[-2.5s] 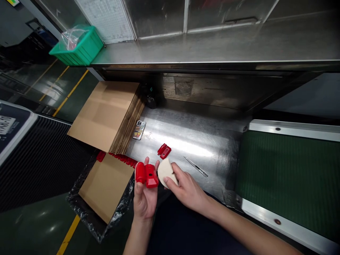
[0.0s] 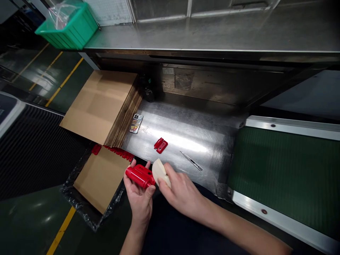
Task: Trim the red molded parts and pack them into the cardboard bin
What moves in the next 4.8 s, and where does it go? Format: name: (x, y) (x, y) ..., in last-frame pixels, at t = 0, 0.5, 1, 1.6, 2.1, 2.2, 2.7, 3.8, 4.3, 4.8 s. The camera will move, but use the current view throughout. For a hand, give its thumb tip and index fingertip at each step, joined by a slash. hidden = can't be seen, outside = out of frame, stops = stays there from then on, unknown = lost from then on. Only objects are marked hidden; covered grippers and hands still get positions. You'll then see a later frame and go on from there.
red molded plastic part: (140, 176) (141, 173) (139, 171) (123, 166) (105, 155) (107, 153) (142, 143) (145, 144) stops
red molded plastic part: (160, 145) (160, 145) (160, 145) (160, 145) (160, 145) (160, 145) (160, 145) (156, 167) (159, 177) (161, 202)
cream half-round sponge: (160, 173) (162, 170) (160, 167) (186, 136) stops
thin metal trimming knife: (191, 161) (191, 161) (191, 161) (191, 161) (191, 161) (191, 161) (191, 161) (191, 161) (187, 157) (173, 185)
left hand: (153, 184)/(131, 165) (153, 183)/(132, 164) (150, 179)/(131, 161) (111, 171)/(119, 156) (93, 158)/(104, 146) (101, 157)/(109, 146) (141, 143)/(142, 140) (155, 171)/(154, 157) (165, 192)/(156, 163) (166, 225)/(161, 180)
right hand: (162, 180)/(164, 180) (163, 179)/(164, 178) (159, 179)/(160, 178) (183, 137)/(188, 138) (121, 148)/(125, 152) (119, 149)/(122, 153) (158, 167)/(159, 169) (152, 185)/(154, 159) (186, 157)/(185, 155) (171, 189)/(176, 198)

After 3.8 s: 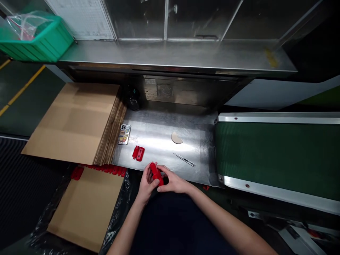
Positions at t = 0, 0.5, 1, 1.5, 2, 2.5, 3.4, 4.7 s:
red molded plastic part: (156, 174) (162, 183) (173, 207) (177, 215) (178, 222) (180, 230) (176, 227) (143, 209)
thin metal trimming knife: (184, 159) (181, 158) (180, 185) hidden hidden hidden hidden (176, 155)
left hand: (158, 178)/(153, 164) (172, 196)/(157, 170) (183, 228)/(170, 183) (188, 239)/(175, 192) (188, 246)/(176, 200) (190, 254)/(178, 207) (185, 252)/(174, 204) (145, 223)/(139, 187)
right hand: (158, 193)/(153, 166) (180, 157)/(179, 156) (183, 189)/(187, 196) (182, 201)/(185, 203) (183, 210)/(186, 210) (185, 220)/(192, 220) (180, 214)/(187, 218) (142, 197)/(151, 197)

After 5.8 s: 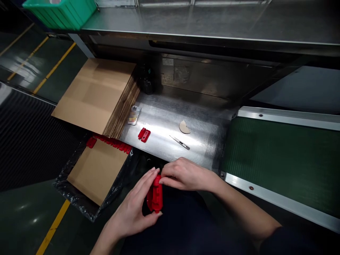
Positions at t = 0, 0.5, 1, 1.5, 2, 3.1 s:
red molded plastic part: (155, 194) (154, 195) (137, 180) (125, 164) (119, 150) (135, 148)
cream half-round sponge: (184, 127) (184, 127) (184, 127) (184, 127) (181, 126) (151, 150)
thin metal trimming knife: (180, 142) (180, 142) (180, 142) (173, 138) (180, 141) (180, 141)
left hand: (155, 207)/(156, 173) (153, 208)/(156, 173) (137, 193)/(141, 162) (124, 177)/(129, 150) (116, 155)/(119, 140) (144, 155)/(131, 140)
right hand: (160, 183)/(165, 183) (160, 183)/(166, 183) (142, 171)/(148, 173) (167, 135)/(166, 136) (178, 127)/(184, 126) (151, 155)/(153, 154)

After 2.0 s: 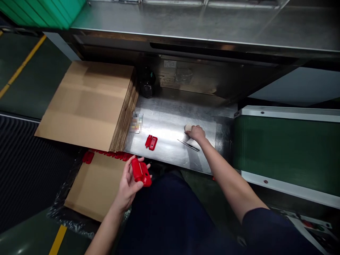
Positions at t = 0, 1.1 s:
red molded plastic part: (141, 172) (160, 168)
cream half-round sponge: (189, 130) (174, 165)
left hand: (141, 180)/(136, 160) (172, 174)/(153, 158)
right hand: (187, 132)/(191, 130) (177, 171)/(177, 170)

